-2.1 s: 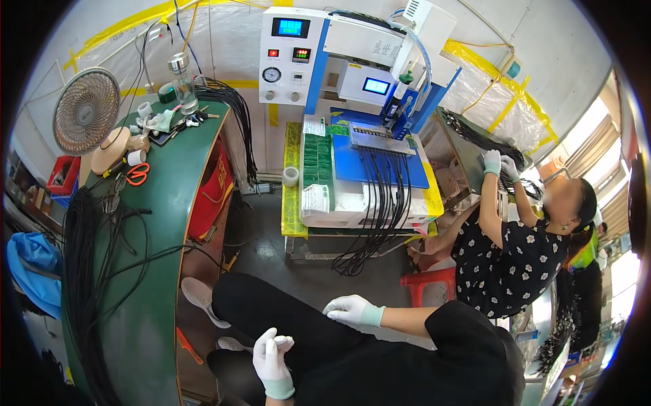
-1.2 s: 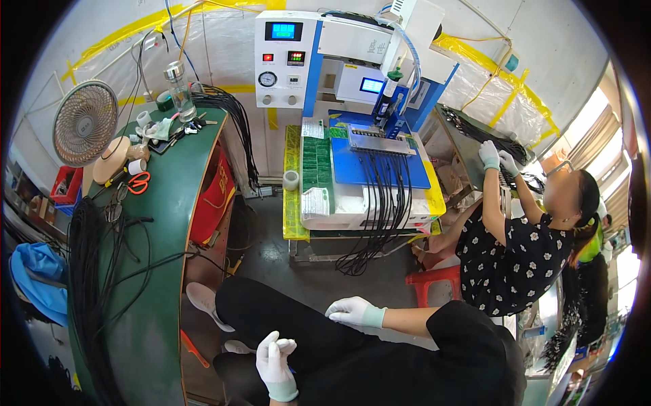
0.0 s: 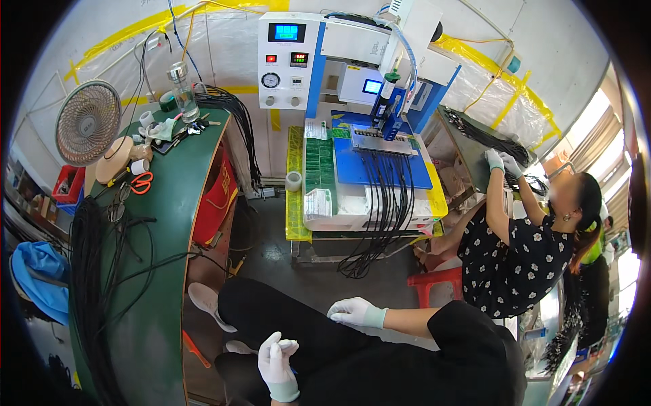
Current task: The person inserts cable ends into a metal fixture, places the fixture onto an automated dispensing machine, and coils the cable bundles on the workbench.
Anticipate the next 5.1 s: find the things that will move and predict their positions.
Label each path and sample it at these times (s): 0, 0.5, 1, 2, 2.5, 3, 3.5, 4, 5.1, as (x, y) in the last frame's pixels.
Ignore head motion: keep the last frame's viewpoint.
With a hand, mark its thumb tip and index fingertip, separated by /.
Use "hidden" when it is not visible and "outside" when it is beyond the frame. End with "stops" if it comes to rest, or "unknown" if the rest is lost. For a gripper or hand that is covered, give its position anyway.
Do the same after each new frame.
long looped bundle of black cables: (86, 279) (86, 279) (86, 279) (84, 354) (97, 342) (86, 339) (92, 306) (91, 298) (94, 297)
metal scissors: (116, 209) (116, 209) (116, 209) (116, 209) (116, 209) (116, 209) (116, 209) (133, 205) (169, 164)
left hand: (272, 345)/(277, 334) (274, 345)/(278, 333) (269, 358)/(272, 344) (190, 373)/(177, 352) (139, 322)/(146, 296) (85, 385)/(79, 378) (99, 361)/(83, 353) (117, 367)/(88, 356) (115, 369)/(87, 357)
right hand: (333, 317)/(329, 316) (335, 316)/(331, 316) (296, 285)/(291, 284) (128, 226)/(126, 221) (101, 187)/(101, 185) (109, 191)/(108, 190) (137, 185)/(135, 180) (135, 197)/(126, 195) (153, 176)/(154, 170)

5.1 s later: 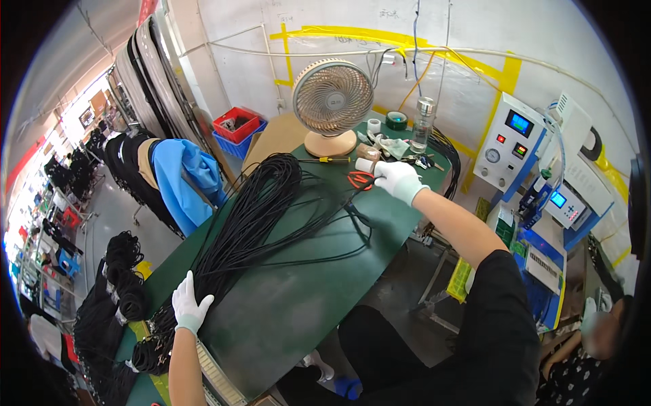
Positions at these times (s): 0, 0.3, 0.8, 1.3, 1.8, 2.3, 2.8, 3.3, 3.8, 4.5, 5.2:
long looped bundle of black cables: (240, 235) (240, 232) (256, 221) (239, 234) (230, 252) (217, 273) (217, 273) (217, 273) (215, 270) (216, 255) (233, 226)
hinged metal fixture with cream slots: (216, 378) (216, 378) (216, 378) (216, 378) (216, 378) (222, 380) (219, 373) (218, 373) outside (290, 321) (281, 300)
bunch of short black strips: (351, 211) (375, 198) (411, 164) (402, 172) stops
metal scissors: (381, 177) (398, 177) (398, 177) hidden hidden hidden hidden hidden hidden hidden hidden
left hand: (211, 299)/(188, 271) (207, 299)/(185, 272) (207, 296)/(188, 269) (214, 297)/(189, 271) (224, 308)/(193, 272) (219, 369)/(203, 359) (231, 396)/(221, 396) (242, 401)/outside outside (268, 359)/(265, 367) (235, 235)/(212, 220)
right hand: (378, 182)/(380, 178) (398, 191)/(401, 190) (414, 187)/(412, 183) (415, 190)/(427, 177) (323, 206)/(320, 198) (328, 294)/(314, 276) (324, 284)/(315, 271) (311, 288)/(299, 271) (212, 307)/(172, 287) (251, 254)/(230, 222) (282, 167)/(279, 153)

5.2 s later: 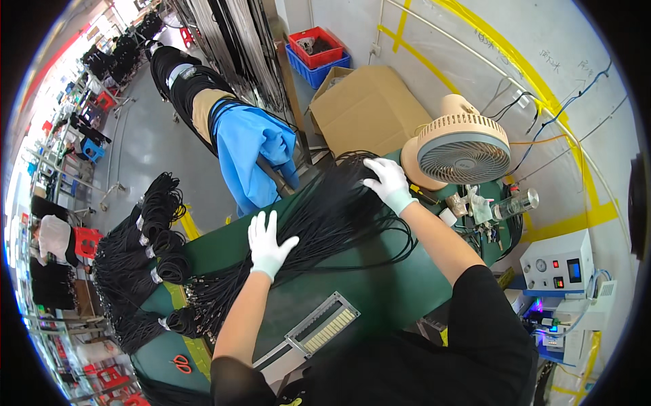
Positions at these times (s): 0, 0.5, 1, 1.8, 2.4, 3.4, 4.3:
long looped bundle of black cables: (295, 233) (313, 229) (301, 223) (320, 233) (296, 237) (316, 273) (289, 278)
left hand: (294, 240)/(271, 214) (327, 175)/(318, 168) (371, 194)/(369, 179) (350, 186)/(340, 167) (351, 217)/(327, 183) (380, 295)/(381, 264) (366, 259)/(356, 237)
right hand: (366, 184)/(369, 165) (403, 267)/(407, 266) (390, 235)/(396, 232) (391, 219)/(396, 217) (387, 233)/(391, 228) (392, 218)/(376, 200) (392, 264)/(362, 224)

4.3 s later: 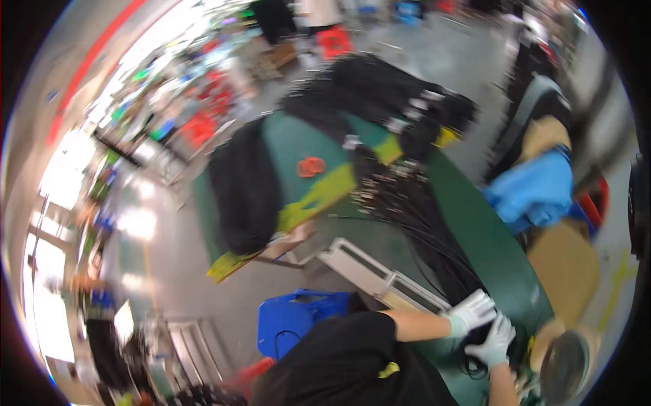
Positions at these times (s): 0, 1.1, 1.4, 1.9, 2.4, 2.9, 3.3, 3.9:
long looped bundle of black cables: (442, 259) (422, 246) (437, 250) (438, 259) (450, 267) (464, 281) (480, 288) (470, 293)
left hand: (476, 326)/(495, 311) (375, 247)/(388, 220) (401, 219)/(434, 202) (408, 223)/(415, 221) (375, 214)/(388, 207) (373, 220)/(395, 203) (494, 287)/(504, 263) (467, 342)/(508, 317)
right hand: (471, 350)/(505, 312) (464, 344)/(493, 307) (461, 355)/(501, 319) (465, 353)/(494, 321) (474, 322)/(497, 293) (480, 346)/(488, 352) (499, 342)/(506, 342) (490, 352)/(497, 352)

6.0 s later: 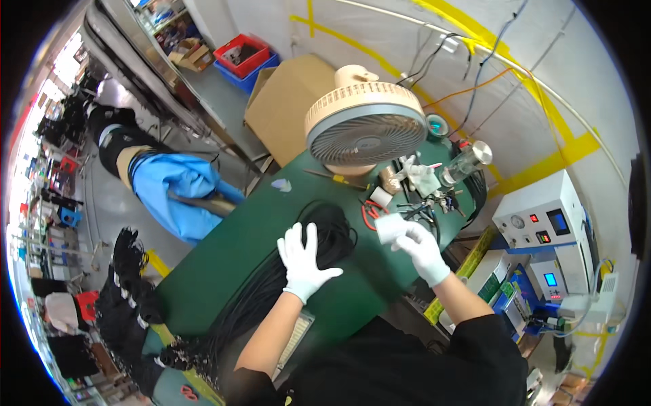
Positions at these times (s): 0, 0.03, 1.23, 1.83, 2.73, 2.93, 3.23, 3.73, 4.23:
long looped bundle of black cables: (259, 289) (255, 292) (210, 376) (210, 376) (210, 376) hidden hidden hidden hidden
roll of clear wrapping film: (390, 228) (381, 235) (262, 355) (299, 331) (322, 292) hidden hidden hidden hidden
left hand: (336, 272)/(304, 227) (342, 275)/(309, 228) (278, 353)/(245, 347) (307, 344)/(285, 323) (325, 301)/(324, 276) (344, 324)/(330, 301) (425, 342)/(431, 318) (447, 333)/(457, 313) (473, 355)/(483, 340)
right hand: (398, 235)/(393, 224) (391, 245)/(386, 234) (247, 353)/(245, 352) (291, 320)/(288, 315) (512, 376)/(517, 376) (507, 394)/outside (513, 391)/(524, 403) (517, 385)/(527, 401) outside/(516, 404)

